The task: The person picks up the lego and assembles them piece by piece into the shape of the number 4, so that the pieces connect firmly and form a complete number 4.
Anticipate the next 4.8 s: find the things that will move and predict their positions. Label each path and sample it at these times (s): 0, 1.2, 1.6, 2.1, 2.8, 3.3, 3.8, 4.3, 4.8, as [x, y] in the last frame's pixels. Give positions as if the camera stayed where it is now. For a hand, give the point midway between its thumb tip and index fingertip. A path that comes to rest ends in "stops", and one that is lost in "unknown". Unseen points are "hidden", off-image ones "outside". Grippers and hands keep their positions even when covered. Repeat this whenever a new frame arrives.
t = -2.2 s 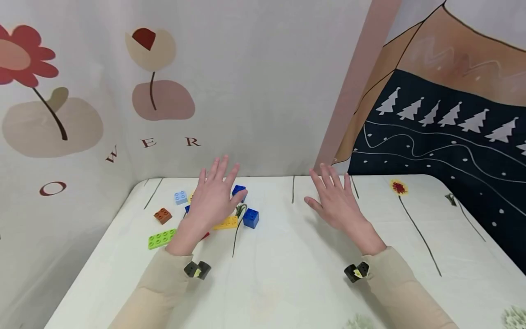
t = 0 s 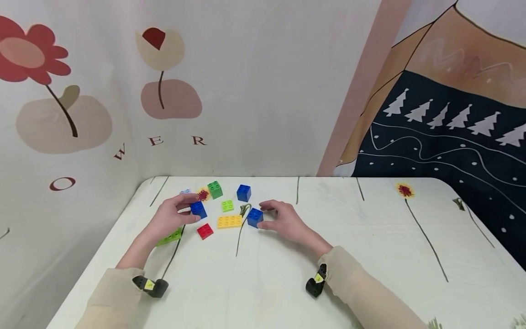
blue lego brick: [255, 218] [264, 219] [276, 222] [285, 225] [291, 226] [291, 229] stops
blue lego brick: [198, 210] [200, 210] [203, 208] [230, 207] [279, 216] [290, 218] stops
left hand: [190, 207] [194, 210] [197, 207] [221, 206] [270, 216] [283, 217] [286, 216] stops
right hand: [251, 216] [257, 220] [267, 223] [279, 224] [285, 226] stops

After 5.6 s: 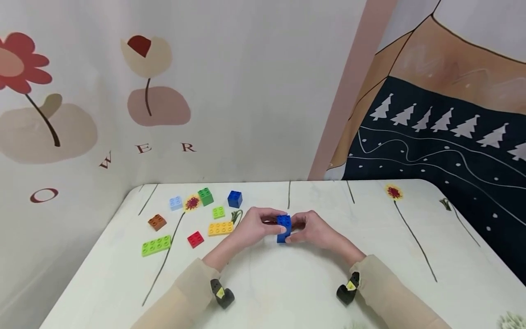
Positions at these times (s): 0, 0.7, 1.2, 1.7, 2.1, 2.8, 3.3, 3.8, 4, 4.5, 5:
long yellow lego plate: [220, 228] [220, 228] [220, 228] [220, 228] [220, 228] [220, 228] [222, 227] [222, 227] [224, 221] [233, 214] [250, 211]
left hand: [279, 222] [278, 220] [269, 213] [230, 207] [219, 217] [215, 225] [215, 229] [215, 229] [218, 224] [227, 216] [247, 213]

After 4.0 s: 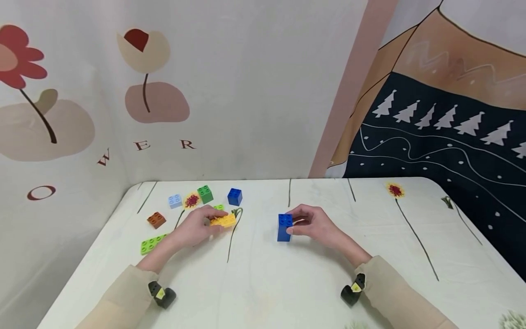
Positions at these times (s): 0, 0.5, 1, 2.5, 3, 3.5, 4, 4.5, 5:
long yellow lego plate: [224, 220] [233, 213] [251, 210] [277, 217] stops
left hand: [218, 222] [227, 214] [247, 211] [273, 219] [273, 217] [274, 218] [275, 219] [274, 219] [255, 215]

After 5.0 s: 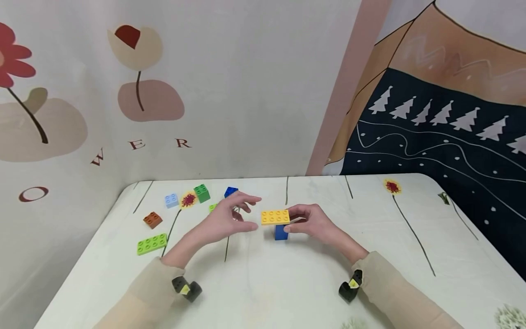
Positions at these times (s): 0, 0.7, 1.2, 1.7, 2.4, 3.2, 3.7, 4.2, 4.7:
long lime green lego plate: [152, 243] [152, 243] [152, 243] [152, 243] [152, 243] [155, 236] [173, 228] [199, 222] [229, 219]
left hand: [252, 214] [190, 206] [149, 228] [141, 239] [146, 244] [152, 238] [169, 230] [197, 224] [225, 222]

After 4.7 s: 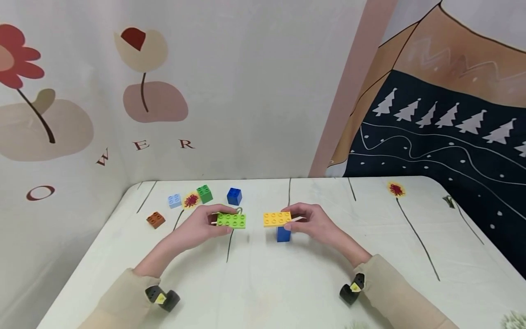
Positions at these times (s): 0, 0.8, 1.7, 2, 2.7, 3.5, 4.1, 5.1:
long lime green lego plate: [231, 220] [257, 215] [264, 217] stops
left hand: [228, 223] [254, 217] [260, 218] [261, 218] [263, 217] [264, 216] [258, 218] [189, 226]

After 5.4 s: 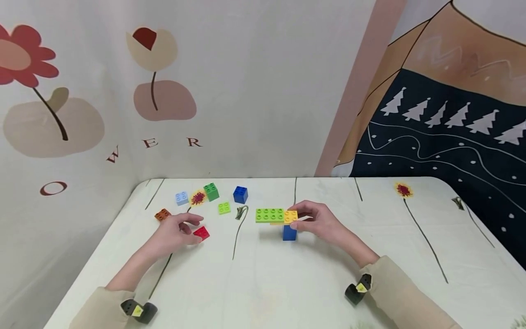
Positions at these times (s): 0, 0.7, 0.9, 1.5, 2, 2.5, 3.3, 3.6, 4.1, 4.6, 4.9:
small red lego plate: [201, 234] [202, 233] [202, 232] [227, 225] [251, 221] [262, 224] stops
left hand: [195, 231] [197, 235] [196, 235] [222, 227] [245, 221] [256, 218] [259, 213] stops

